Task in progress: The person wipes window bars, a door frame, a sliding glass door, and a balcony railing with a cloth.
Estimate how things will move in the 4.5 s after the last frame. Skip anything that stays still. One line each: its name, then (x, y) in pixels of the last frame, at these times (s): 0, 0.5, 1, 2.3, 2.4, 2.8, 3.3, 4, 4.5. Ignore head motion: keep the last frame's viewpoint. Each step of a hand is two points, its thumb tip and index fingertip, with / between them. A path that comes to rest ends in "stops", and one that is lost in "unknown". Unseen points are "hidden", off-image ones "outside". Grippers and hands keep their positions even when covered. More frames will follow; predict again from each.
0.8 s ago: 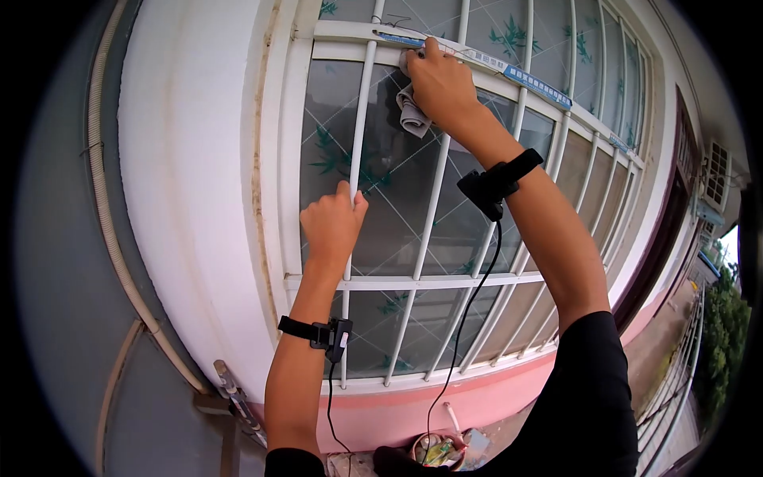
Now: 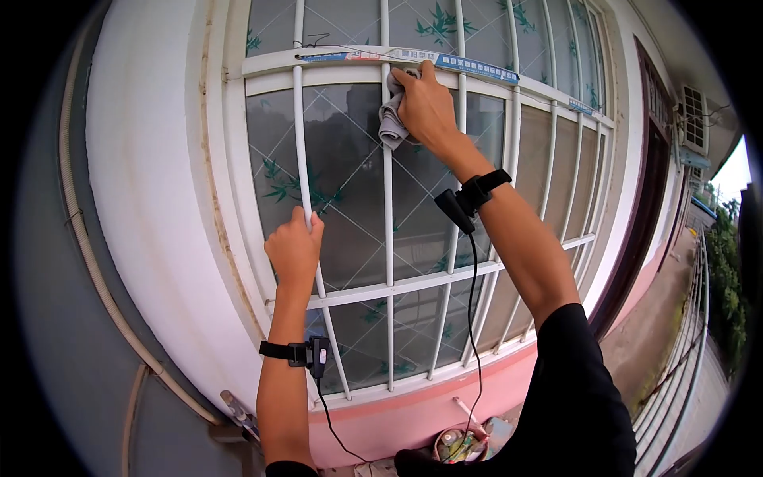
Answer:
gray cleaning cloth: (393, 116) (425, 118) (447, 121) (406, 400) (408, 405) (405, 418) (405, 439) (538, 460) outside
left hand: (317, 215)/(306, 226) (316, 215)/(307, 226) (318, 215)/(308, 227) (407, 398)/(399, 387) (402, 400)/(398, 390) (393, 413)/(391, 400) (398, 431)/(397, 418) (526, 462)/(531, 444) (595, 476)/(599, 471)
right hand: (413, 94)/(402, 73) (446, 93)/(440, 77) (461, 99)/(466, 93) (410, 408)/(410, 380) (412, 404)/(414, 378) (412, 413)/(412, 400) (415, 428)/(417, 415) (550, 461)/(551, 454) outside

